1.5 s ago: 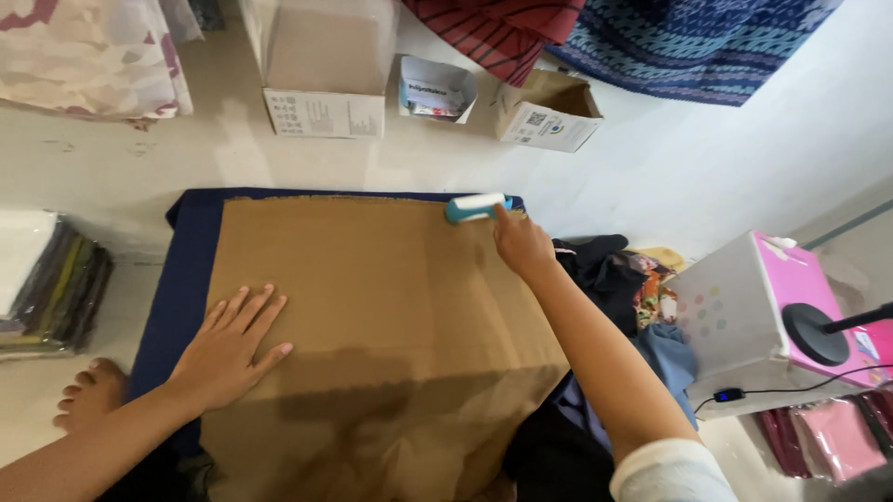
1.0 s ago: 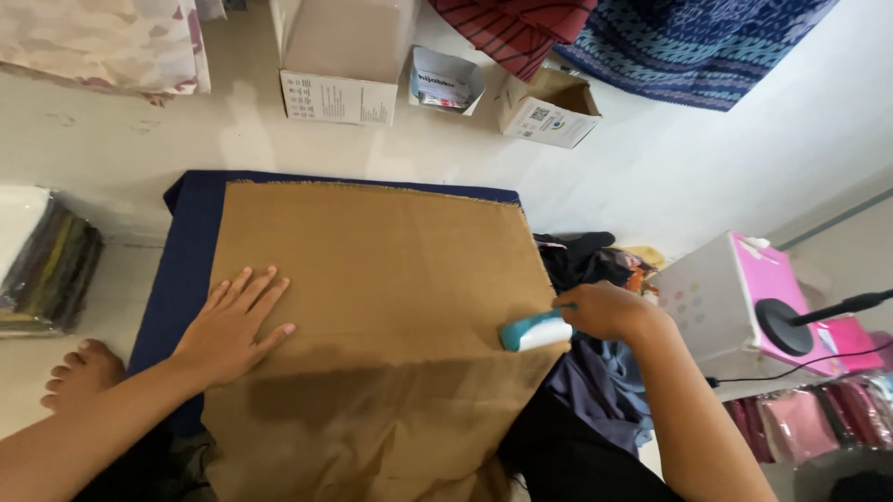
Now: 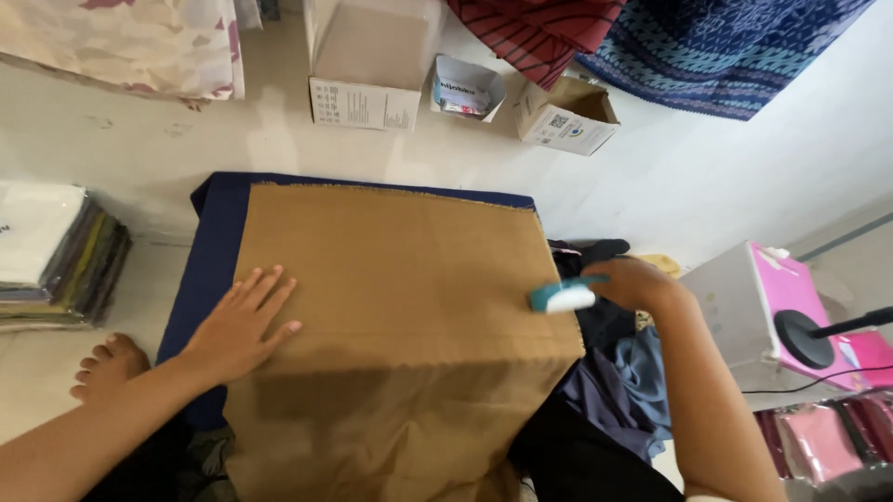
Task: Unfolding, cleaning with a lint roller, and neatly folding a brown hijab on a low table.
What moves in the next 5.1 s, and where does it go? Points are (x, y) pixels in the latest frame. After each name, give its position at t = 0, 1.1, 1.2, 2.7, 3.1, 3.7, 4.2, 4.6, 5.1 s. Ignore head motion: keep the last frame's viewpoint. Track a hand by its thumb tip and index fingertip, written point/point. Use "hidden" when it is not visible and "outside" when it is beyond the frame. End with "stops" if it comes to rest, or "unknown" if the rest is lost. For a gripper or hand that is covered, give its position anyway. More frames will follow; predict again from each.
blue and white lint roller: (565, 293) (432, 233) (446, 255) (424, 249) (282, 234) (373, 231) (266, 208) (382, 225) (349, 240)
left hand: (298, 326)/(292, 285) (273, 328)/(262, 286) (274, 329)/(263, 286) (279, 327)/(268, 286) (280, 334)/(268, 291) (282, 332)/(271, 291) (281, 332)/(269, 288) (279, 330)/(267, 287) (248, 311)/(255, 281)
right hand: (594, 281)/(585, 275) (460, 233)/(455, 223) (474, 251)/(468, 243) (462, 243)/(441, 227) (327, 229)/(300, 215) (411, 216)/(386, 209) (313, 216)/(288, 189) (425, 214)/(397, 203) (396, 243)/(369, 223)

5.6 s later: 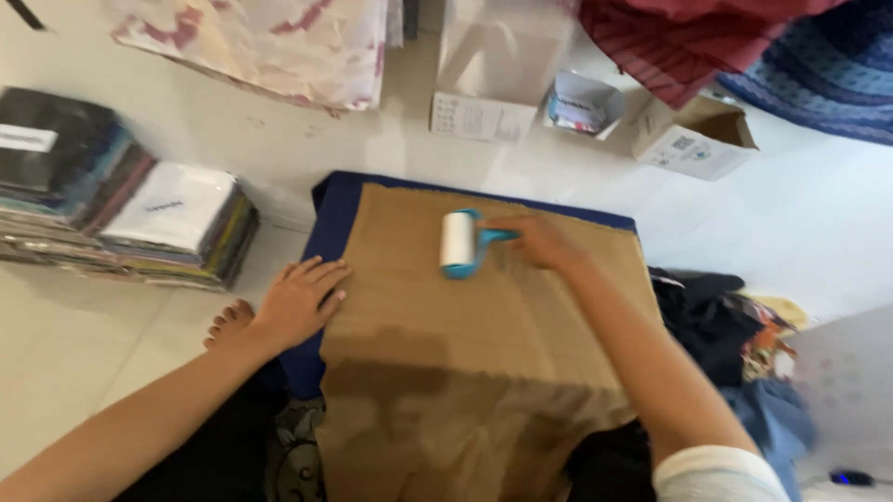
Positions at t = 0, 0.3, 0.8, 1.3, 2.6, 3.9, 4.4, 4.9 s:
blue and white lint roller: (467, 241) (631, 274) (435, 291) (498, 292) (396, 328) (581, 294) (550, 213) (607, 347)
left hand: (341, 295)/(347, 274) (342, 296)/(345, 276) (333, 297)/(340, 269) (338, 302)/(344, 272) (347, 315)/(352, 279) (378, 302)/(379, 263) (404, 292)/(397, 259) (409, 298)/(402, 262)
right hand: (517, 250)/(488, 225) (674, 275)/(648, 256) (474, 291)/(456, 271) (534, 295)/(514, 274) (441, 333)/(419, 316) (612, 302)/(608, 296) (570, 230)/(571, 226) (651, 336)/(649, 342)

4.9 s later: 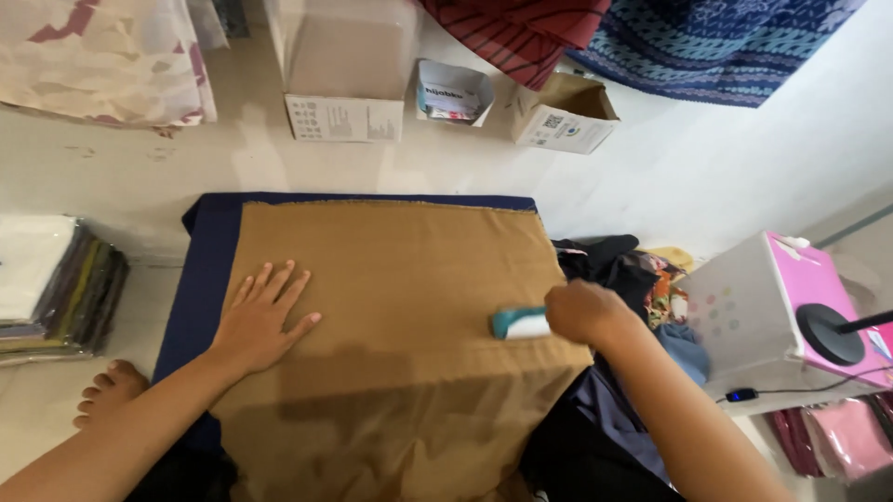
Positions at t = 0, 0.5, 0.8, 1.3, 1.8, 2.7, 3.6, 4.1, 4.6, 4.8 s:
blue and white lint roller: (523, 322) (506, 200) (534, 224) (538, 241) (534, 193) (597, 106) stops
left hand: (316, 314)/(304, 277) (316, 313)/(305, 275) (315, 313)/(303, 275) (316, 313)/(306, 275) (317, 314)/(308, 276) (283, 323)/(280, 288) (226, 324)/(225, 293) (227, 430)/(221, 424) (233, 423)/(226, 398) (236, 429)/(233, 410)
right hand: (558, 305)/(559, 310) (527, 211)/(526, 209) (564, 221)/(564, 227) (569, 246)/(567, 245) (562, 206)/(559, 195) (619, 116)/(618, 92) (706, 95)/(649, 101) (603, 371)/(595, 374) (595, 380)/(582, 359) (585, 381)/(578, 374)

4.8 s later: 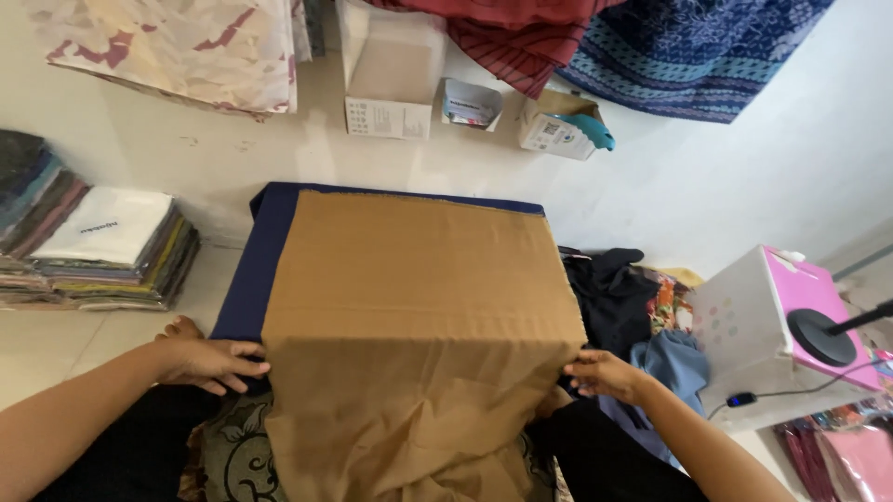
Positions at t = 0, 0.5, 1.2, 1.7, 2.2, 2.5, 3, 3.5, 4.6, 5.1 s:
brown hijab: (419, 343) (419, 343) (419, 343) (420, 350) (419, 357) (423, 330) (430, 310) (429, 330) (420, 281) (418, 303)
left hand: (264, 367)/(262, 359) (288, 360)/(266, 352) (285, 405)/(271, 385) (282, 416)/(266, 390) (244, 396)/(235, 391) (231, 320)/(242, 323) (240, 215)/(246, 222) (267, 305)/(267, 319) (258, 152)/(258, 161) (290, 200)/(281, 202)
right hand: (571, 370)/(565, 365) (566, 376)/(559, 366) (563, 402)/(564, 395) (570, 408)/(570, 402) (604, 393)/(613, 394) (629, 321)/(624, 321) (621, 237)/(618, 232) (586, 315)/(584, 314) (558, 182)/(563, 186) (537, 222)/(543, 225)

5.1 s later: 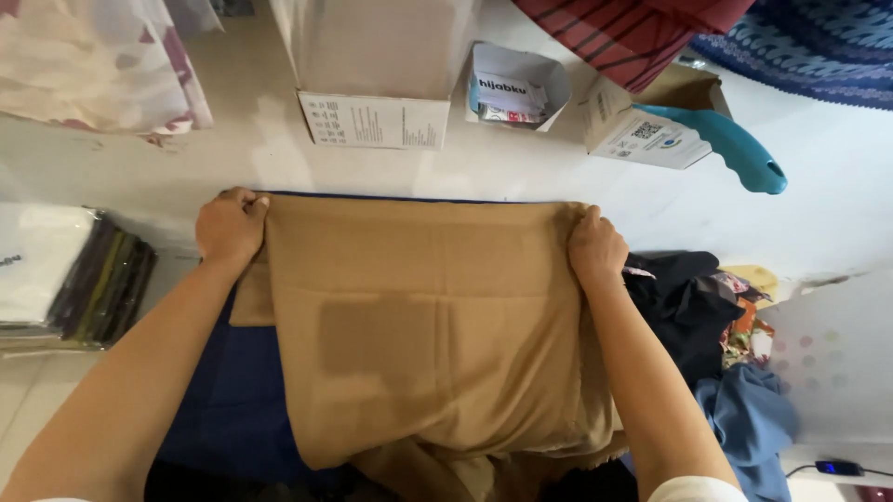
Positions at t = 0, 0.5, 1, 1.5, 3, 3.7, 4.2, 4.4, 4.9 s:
brown hijab: (433, 328) (440, 337) (445, 341) (448, 334) (450, 342) stops
left hand: (263, 203)/(252, 204) (224, 224)/(207, 213) (273, 399)/(277, 397) (345, 463)/(341, 430) (360, 430)/(338, 415) (360, 444)/(348, 412) (345, 420)/(326, 403) (348, 420)/(326, 406) (343, 427)/(325, 410)
right hand: (586, 223)/(592, 225) (643, 244)/(647, 241) (587, 415)/(578, 415) (559, 408)/(555, 398) (651, 402)/(645, 404) (626, 418)/(626, 423) (645, 413)/(639, 414) (642, 414)/(636, 414) (647, 406)/(641, 411)

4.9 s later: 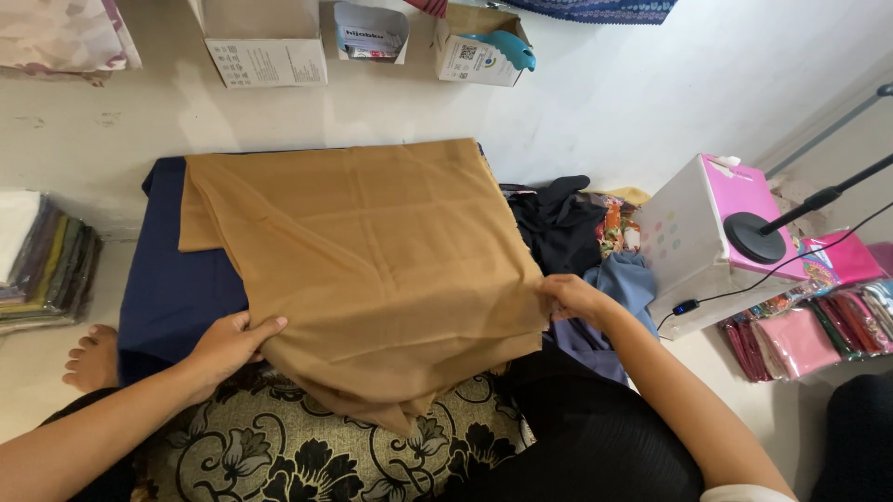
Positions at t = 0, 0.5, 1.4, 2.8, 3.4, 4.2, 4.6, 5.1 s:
left hand: (285, 322)/(270, 325) (284, 325)/(269, 328) (278, 327)/(267, 333) (275, 326)/(270, 328) (274, 326)/(260, 320) (236, 308)/(214, 303) (213, 313)/(208, 312) (197, 309)/(188, 316)
right hand: (539, 286)/(538, 293) (538, 270)/(537, 280) (530, 281)/(533, 292) (529, 281)/(531, 286) (536, 275)/(541, 278) (536, 274)/(542, 276) (533, 280)/(541, 283) (536, 279)/(545, 283)

